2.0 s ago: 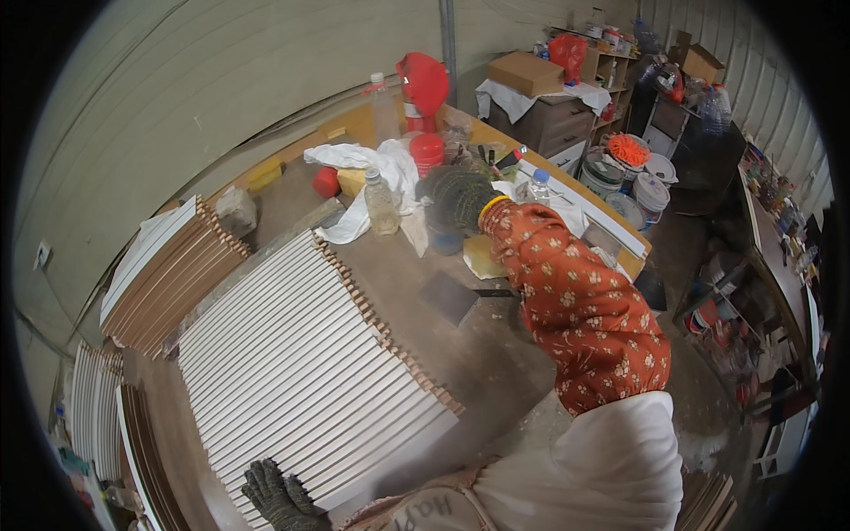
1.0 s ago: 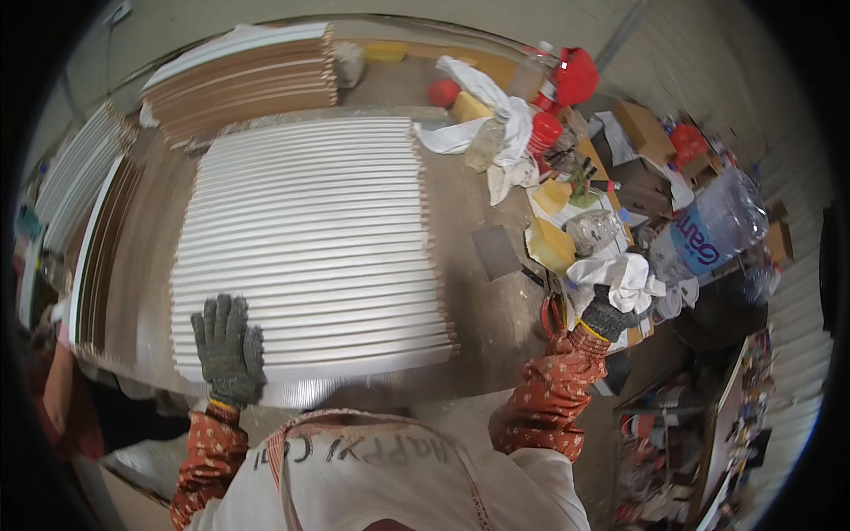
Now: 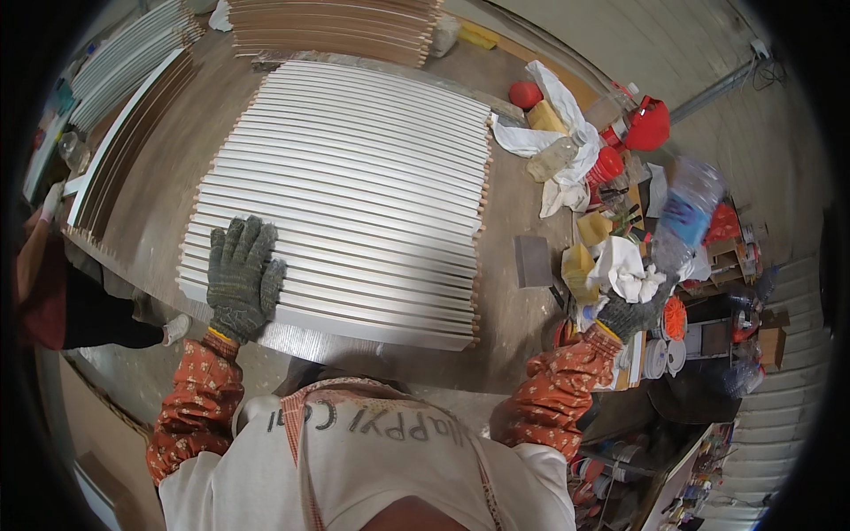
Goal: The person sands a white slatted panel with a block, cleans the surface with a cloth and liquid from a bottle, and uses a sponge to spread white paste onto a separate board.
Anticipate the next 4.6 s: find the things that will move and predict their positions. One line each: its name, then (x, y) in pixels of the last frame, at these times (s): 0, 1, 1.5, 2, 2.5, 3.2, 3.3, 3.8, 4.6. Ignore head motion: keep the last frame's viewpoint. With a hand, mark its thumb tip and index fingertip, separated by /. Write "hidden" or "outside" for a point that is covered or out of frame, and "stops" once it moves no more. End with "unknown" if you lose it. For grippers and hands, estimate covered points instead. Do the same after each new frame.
clear water bottle with blue label: (687, 215) (560, 187) stops
white wiping cloth: (624, 269) (421, 103) (491, 130) (444, 118) (359, 120) (486, 196) (516, 220) (509, 252) (509, 252)
panel of white slats: (348, 199) (348, 199) (348, 199) (348, 199) (348, 199) (348, 199) (348, 199) (367, 200) (365, 217)
left hand: (273, 265)/(268, 228) (257, 264)/(280, 246) (312, 140)/(330, 103) (308, 140)/(326, 103) (308, 134)/(326, 101) (309, 136)/(326, 103) (311, 135)/(329, 104) (366, 94)/(368, 72) (385, 110)/(374, 94)
right hand: (648, 272)/(658, 269) (409, 120)/(440, 106) (484, 147)/(495, 147) (442, 157)/(450, 145) (386, 178)/(390, 161) (477, 246)/(496, 234) (513, 257)/(540, 242) (366, 331)/(397, 293) (359, 362)/(371, 325)

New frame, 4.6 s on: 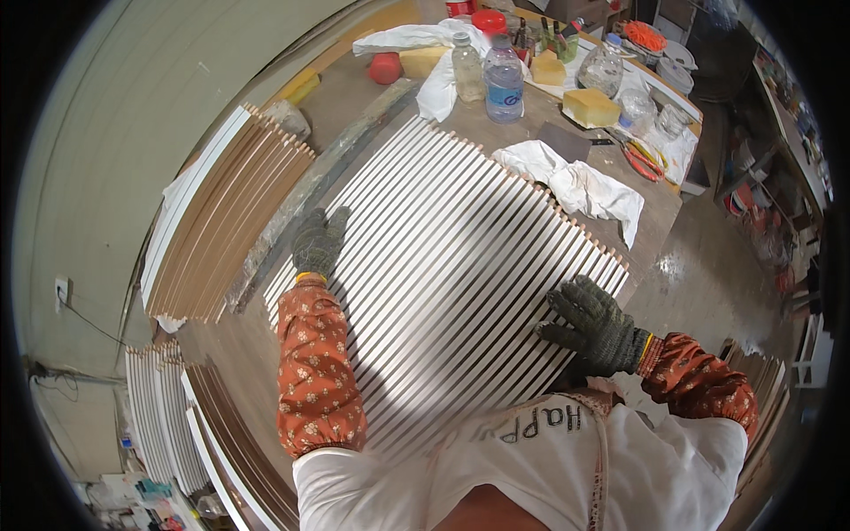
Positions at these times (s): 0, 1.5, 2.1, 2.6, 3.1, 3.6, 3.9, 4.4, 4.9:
panel of white slats: (436, 279) (413, 299) (418, 290) (420, 284) (411, 276) (411, 281) (411, 287) (414, 286) (418, 289)
left hand: (342, 212)/(318, 214) (336, 217)/(313, 213) (319, 211)/(296, 204) (319, 207)/(298, 199) (317, 246)/(294, 224) (348, 270)/(318, 245) (335, 283)/(328, 254) (387, 299)/(348, 271) (378, 305)/(349, 273)
right hand: (566, 360)/(544, 332) (330, 194)/(317, 171) (363, 171)/(355, 144) (384, 273)/(355, 237) (354, 246)/(339, 204) (421, 318)/(381, 278) (391, 290)/(359, 247) (411, 297)/(374, 255) (450, 356)/(411, 310)

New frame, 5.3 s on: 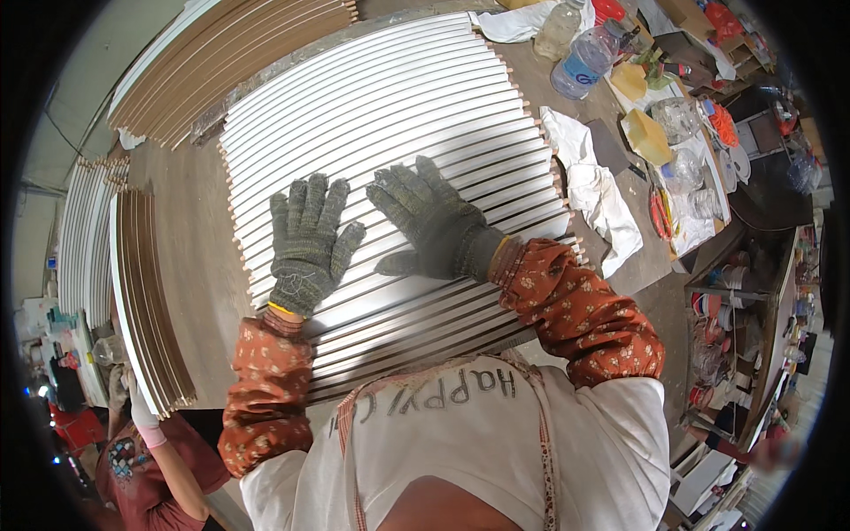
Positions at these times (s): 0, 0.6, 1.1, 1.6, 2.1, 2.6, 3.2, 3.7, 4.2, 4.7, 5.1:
panel of white slats: (392, 179) (400, 191) (394, 221) (365, 251) (381, 256) (395, 249) (390, 248) (395, 221) (392, 200) (396, 187) (399, 186)
left hand: (352, 228)/(341, 182) (350, 230)/(338, 184) (255, 313)/(241, 272) (346, 358)/(306, 337) (337, 342)/(303, 318) (383, 342)/(353, 318) (381, 354)/(344, 335) (384, 357)/(350, 334) (387, 357)/(354, 336) (381, 356)/(352, 332) (376, 350)/(352, 330)
right hand: (384, 264)/(376, 190) (428, 322)/(411, 256) (427, 318)/(412, 251) (432, 311)/(411, 254) (468, 306)/(454, 256) (471, 300)/(457, 256) (550, 278)/(552, 236) (574, 242)/(580, 205) (515, 151)/(526, 122) (511, 157)/(529, 123) (505, 129)/(525, 94)

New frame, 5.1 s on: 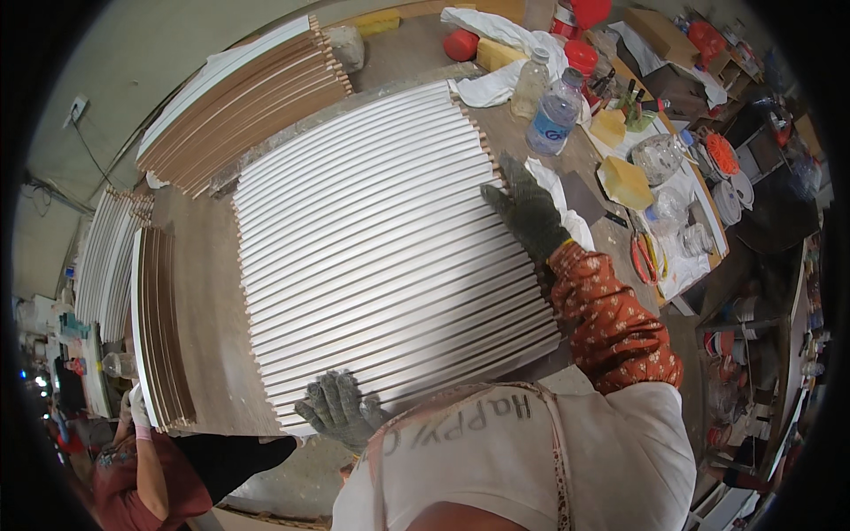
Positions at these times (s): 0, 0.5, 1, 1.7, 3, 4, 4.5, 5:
large yellow sponge with white-coated face: (624, 183) (624, 183) (624, 183) (611, 175) (634, 225) (629, 281) (650, 265) (676, 242)
left hand: (362, 395)/(341, 374) (363, 399)/(340, 377) (357, 396)/(337, 373) (363, 395)/(325, 397) (438, 388)/(397, 394) (620, 315)/(623, 291) (648, 299)/(649, 278) (670, 274)/(669, 264)
right hand: (484, 192)/(504, 157) (472, 154)/(492, 125) (551, 242)/(567, 211) (620, 193)/(605, 144) (643, 221)/(625, 206) (622, 276)/(620, 251) (657, 243)/(636, 229) (690, 226)/(665, 212)

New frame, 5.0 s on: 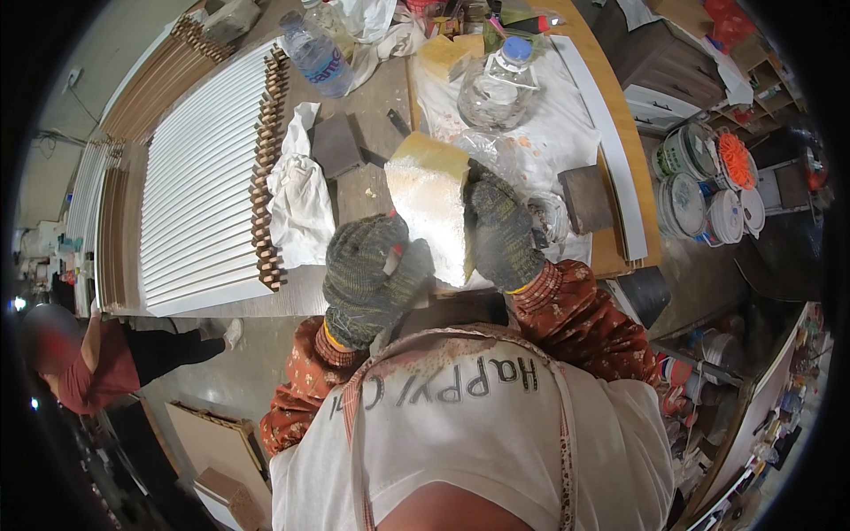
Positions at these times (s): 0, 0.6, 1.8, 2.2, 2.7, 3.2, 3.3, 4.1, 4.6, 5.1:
large yellow sponge with white-coated face: (429, 206) (466, 207) (519, 194) (583, 194) (544, 227) (387, 204) (372, 210) (353, 203) (354, 204) (380, 173)
wide clear bottle top with blue cap: (499, 88) (499, 88) (499, 88) (499, 88) (499, 88) (499, 88) (499, 88) (568, 78) (574, 86) (574, 86)
small metal spatula: hidden hidden hidden hidden hidden hidden hidden (554, 228) (554, 228) (577, 223)
left hand: (419, 253)/(406, 236) (428, 237)/(423, 219) (438, 239)/(443, 223) (450, 219)/(464, 196) (461, 261)/(479, 210) (357, 234)/(384, 213) (341, 238)/(366, 216) (326, 223)/(359, 201) (318, 220)/(352, 202) (341, 190)/(381, 173)
right hand: (468, 185)/(440, 159) (498, 197)/(479, 170) (529, 195)/(529, 207) (599, 198)/(605, 182) (587, 200)/(548, 169) (488, 131)/(499, 87) (498, 79)/(518, 36) (575, 54)/(585, 22) (559, 227)/(572, 166) (585, 249)/(581, 221)

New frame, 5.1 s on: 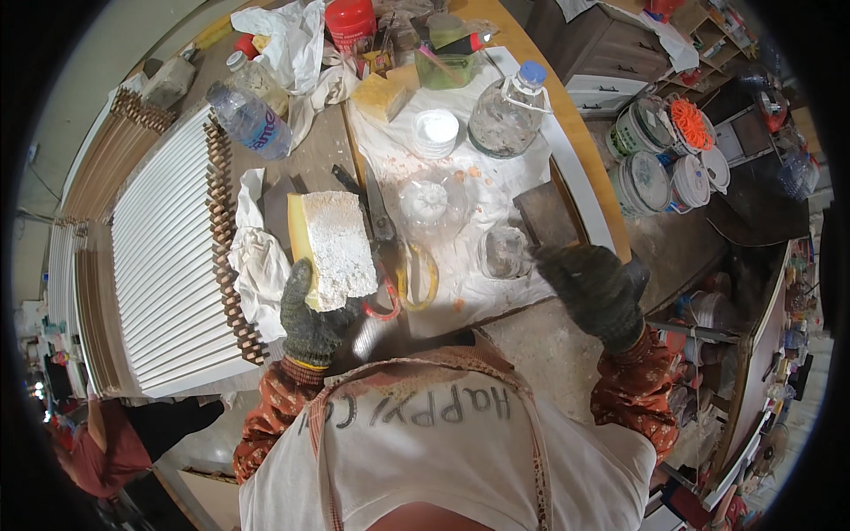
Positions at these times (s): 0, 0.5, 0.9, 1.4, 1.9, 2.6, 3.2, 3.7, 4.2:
large yellow sponge with white-coated face: (332, 247) (327, 248) (315, 236) (332, 198) (400, 97) (435, 104) (426, 107) (375, 112) (370, 135)
small metal spatula: (537, 254) (444, 115) hidden hidden hidden hidden (460, 150) (460, 134) (462, 110)
left hand: (299, 263)/(335, 236) (294, 262)/(328, 237) (277, 254)/(305, 232) (299, 205)/(330, 190) (381, 98)/(402, 94) (397, 97)/(434, 100) (390, 100)/(427, 100) (337, 109)/(373, 103) (332, 123)/(365, 122)
right hand: (548, 275)/(540, 250) (459, 121)/(461, 111) (444, 130)/(448, 124) (450, 124)/(452, 118) (460, 143)/(460, 125) (474, 156)/(479, 145) (467, 158)/(466, 159) (485, 135)/(473, 149) (480, 126)/(468, 117)

